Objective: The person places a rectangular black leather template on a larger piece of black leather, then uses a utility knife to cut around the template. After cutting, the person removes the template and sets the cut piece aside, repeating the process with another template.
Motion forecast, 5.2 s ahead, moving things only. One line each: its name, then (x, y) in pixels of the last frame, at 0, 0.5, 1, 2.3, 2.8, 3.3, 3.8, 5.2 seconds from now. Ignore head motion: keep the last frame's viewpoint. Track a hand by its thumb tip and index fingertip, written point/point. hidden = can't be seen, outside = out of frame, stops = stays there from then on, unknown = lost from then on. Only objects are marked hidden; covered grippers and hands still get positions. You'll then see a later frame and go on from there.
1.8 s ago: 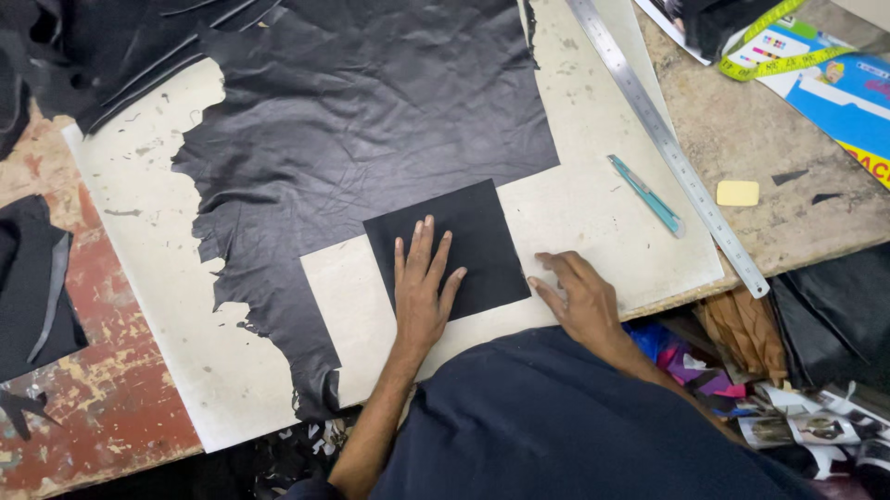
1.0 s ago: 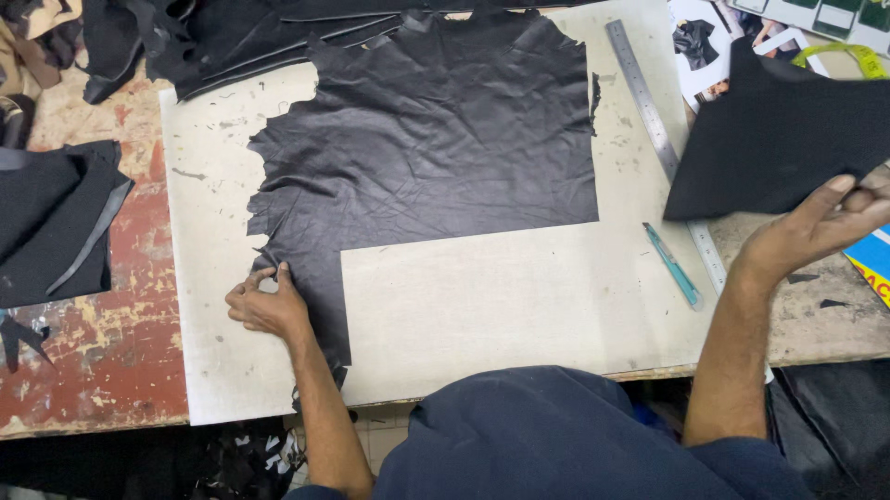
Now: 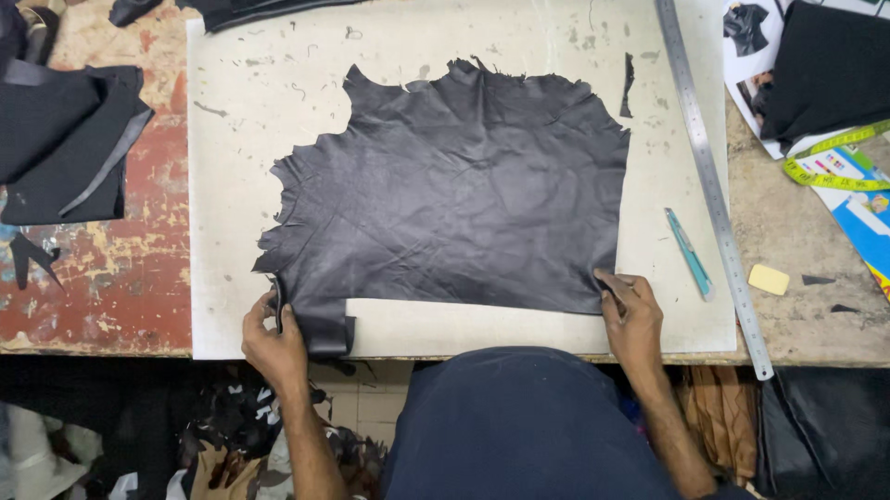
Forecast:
rectangular black leather template: (834, 72) (834, 72) (834, 72) (834, 72) (834, 72) outside (864, 431) (479, 272)
left hand: (288, 310)/(273, 296) (290, 302)/(257, 298) (268, 313)/(243, 303) (496, 266)/(489, 218) (525, 261)/(507, 213) (699, 330)/(701, 280) (623, 310)/(556, 282) (394, 271)/(384, 232)
right hand: (604, 296)/(599, 273) (515, 272)/(561, 237) (303, 277)/(323, 224) (503, 316)/(516, 262) (704, 193)/(703, 148) outside (759, 314)/(784, 304) (606, 272)/(602, 258)

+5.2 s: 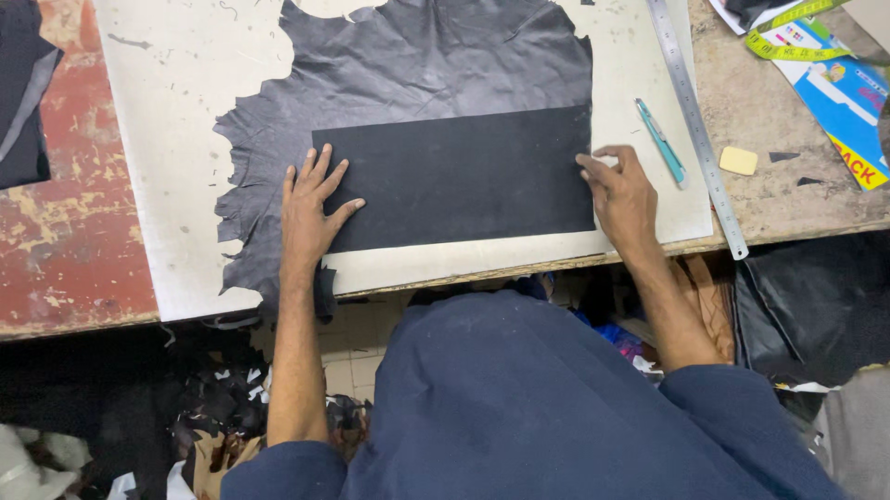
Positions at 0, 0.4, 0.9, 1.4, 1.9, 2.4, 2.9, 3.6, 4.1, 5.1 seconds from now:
teal utility knife: (662, 142) (662, 142) (662, 142) (662, 142) (662, 142) (662, 142) (662, 142) (662, 142) (645, 136) (596, 147)
left hand: (363, 205)/(346, 162) (362, 204)/(344, 161) (363, 207)/(343, 164) (365, 209)/(346, 166) (325, 207)/(328, 171) (324, 209)/(328, 175) (382, 181)/(386, 161) (569, 203)/(577, 126) (564, 206)/(576, 122) (571, 206)/(582, 111)
right hand: (586, 176)/(580, 159) (610, 259)/(591, 234) (572, 275)/(570, 236) (574, 272)/(573, 233) (581, 271)/(566, 230) (585, 272)/(568, 232) (585, 273)/(568, 232) (601, 271)/(575, 236) (648, 151)/(662, 139) (593, 157)/(596, 124)

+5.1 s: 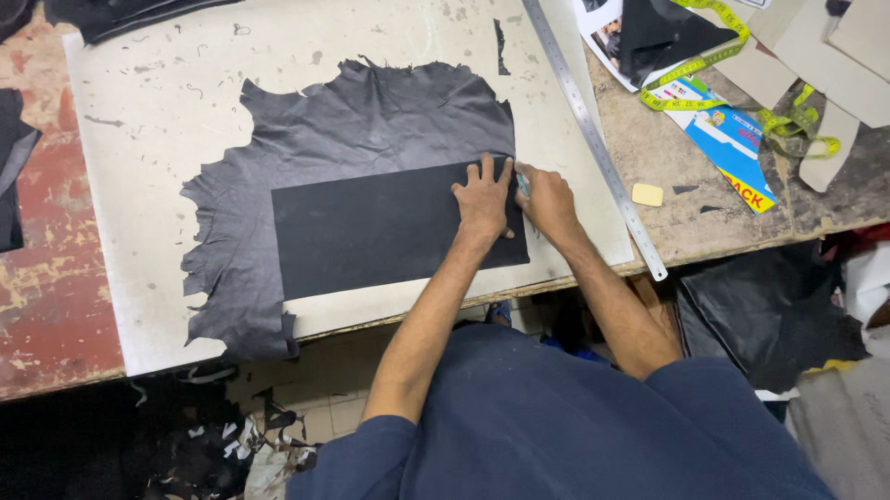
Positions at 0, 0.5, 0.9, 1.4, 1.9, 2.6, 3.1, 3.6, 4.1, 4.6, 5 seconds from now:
teal utility knife: (524, 186) (587, 205) (365, 152) (282, 172) (282, 174) (434, 156) (576, 147) (455, 137) (264, 262) (265, 240) (257, 137)
left hand: (509, 238)/(507, 158) (473, 206)/(455, 148) (366, 201)/(288, 190) (373, 206)/(278, 187) (368, 209)/(271, 185) (368, 209)/(270, 184) (368, 208)/(271, 182) (329, 257)/(298, 253) (329, 265)/(292, 267) stops
right hand: (520, 195)/(520, 168) (582, 222)/(579, 187) (373, 164)/(340, 154) (292, 179)/(255, 177) (295, 180)/(260, 181) (447, 158)/(416, 159) (585, 156)/(555, 147) (462, 144)/(442, 131) (273, 245)/(256, 259) (282, 253)/(268, 265) (269, 147)/(255, 162)

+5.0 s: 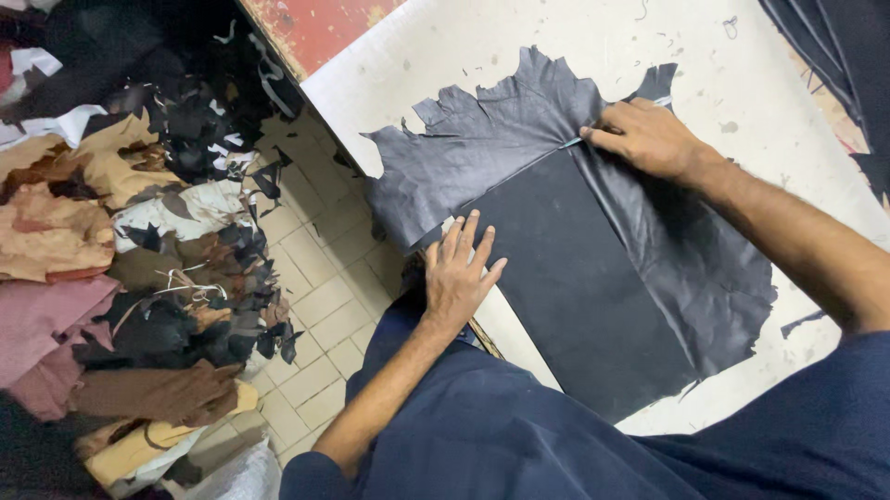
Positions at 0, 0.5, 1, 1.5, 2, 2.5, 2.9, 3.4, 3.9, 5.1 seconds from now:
large irregular black leather hide: (633, 194) (633, 194) (633, 194) (633, 194) (633, 194) (656, 181) (665, 108) stops
rectangular black leather template: (577, 278) (577, 278) (577, 278) (577, 287) (617, 356) (559, 312) (538, 294) (678, 455) (629, 324) (630, 328)
teal utility knife: (612, 126) (596, 144) (744, 402) (753, 468) stops
yellow tailor's chalk: outside outside outside outside outside outside outside outside outside (663, 312)
left hand: (502, 262)/(489, 228) (501, 255)/(491, 224) (485, 219)/(456, 207) (483, 218)/(471, 200) (601, 354)/(597, 300) (531, 270)/(531, 254) (519, 260)/(524, 247) (686, 398)/(729, 401) (646, 281)/(701, 280) (608, 305)/(707, 290)
right hand: (604, 141)/(581, 134) (610, 148)/(598, 135) (738, 415)/(762, 401) (620, 411)/(652, 413) (615, 411)/(635, 418) (642, 416)/(662, 415) (603, 344)/(630, 331) outside outside (648, 308)/(674, 300)

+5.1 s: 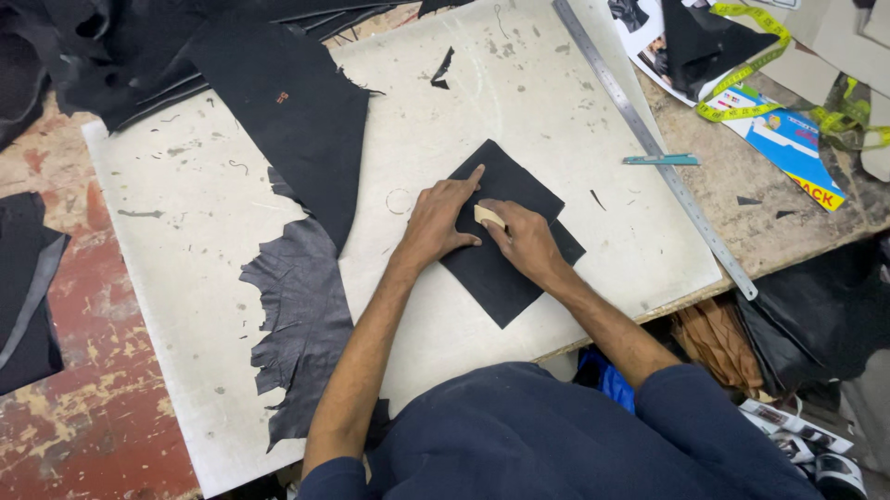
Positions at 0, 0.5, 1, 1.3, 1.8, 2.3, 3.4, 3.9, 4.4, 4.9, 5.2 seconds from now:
large irregular black leather hide: (306, 174) (306, 174) (306, 174) (306, 174) (306, 174) (306, 174) (336, 169) (475, 240) (508, 240) (501, 241) (513, 241)
rectangular black leather template: (508, 233) (508, 233) (508, 233) (510, 228) (222, 82) (70, 201) (86, 206) stops
yellow tailor's chalk: (488, 215) (482, 209) (498, 201) (625, 164) (620, 159) (615, 154) (626, 169) stops
left hand: (479, 249)/(481, 168) (479, 254)/(472, 160) (476, 254)/(474, 164) (461, 189)/(443, 179) (121, 104)/(78, 78) (41, 243)/outside (291, 267)/(286, 273) (353, 311)/(343, 315) (415, 242)/(384, 238) (408, 252)/(381, 260) (407, 268)/(388, 277)
right hand: (485, 223)/(482, 199) (494, 217)/(483, 201) (529, 199)/(508, 195) (620, 172)/(632, 154) unknown

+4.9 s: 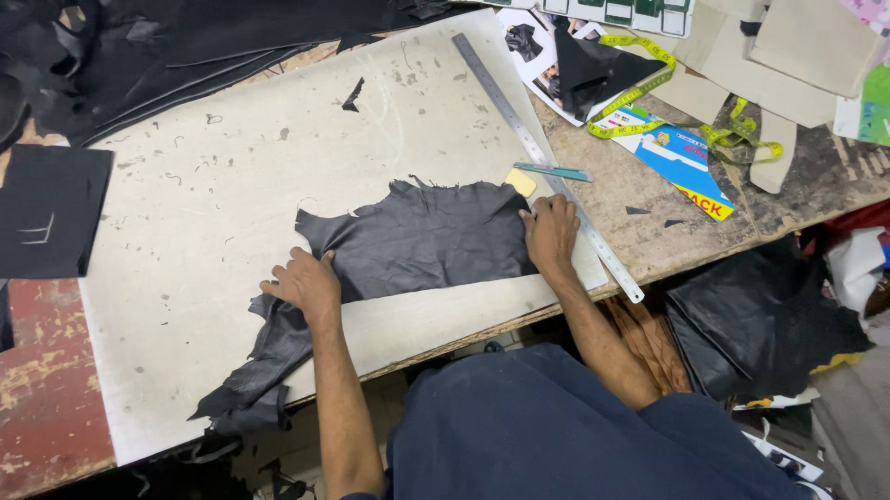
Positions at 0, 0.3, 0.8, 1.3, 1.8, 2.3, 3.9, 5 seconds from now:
large irregular black leather hide: (410, 247) (417, 246) (411, 247) (313, 297) (353, 364) (395, 261) (183, 219) (326, 212)
left hand: (333, 257)/(307, 263) (324, 270)/(310, 278) (304, 234)/(313, 248) (189, 271)/(196, 287) (193, 364)/(204, 371) (244, 295)/(246, 313) outside (228, 225)/(214, 230)
right hand: (521, 214)/(534, 210) (530, 221)/(542, 227) (550, 214)/(546, 221) (464, 318)/(457, 320) (523, 346)/(522, 346) (540, 159)/(535, 157) (434, 151)/(436, 156) (442, 258)/(481, 217)

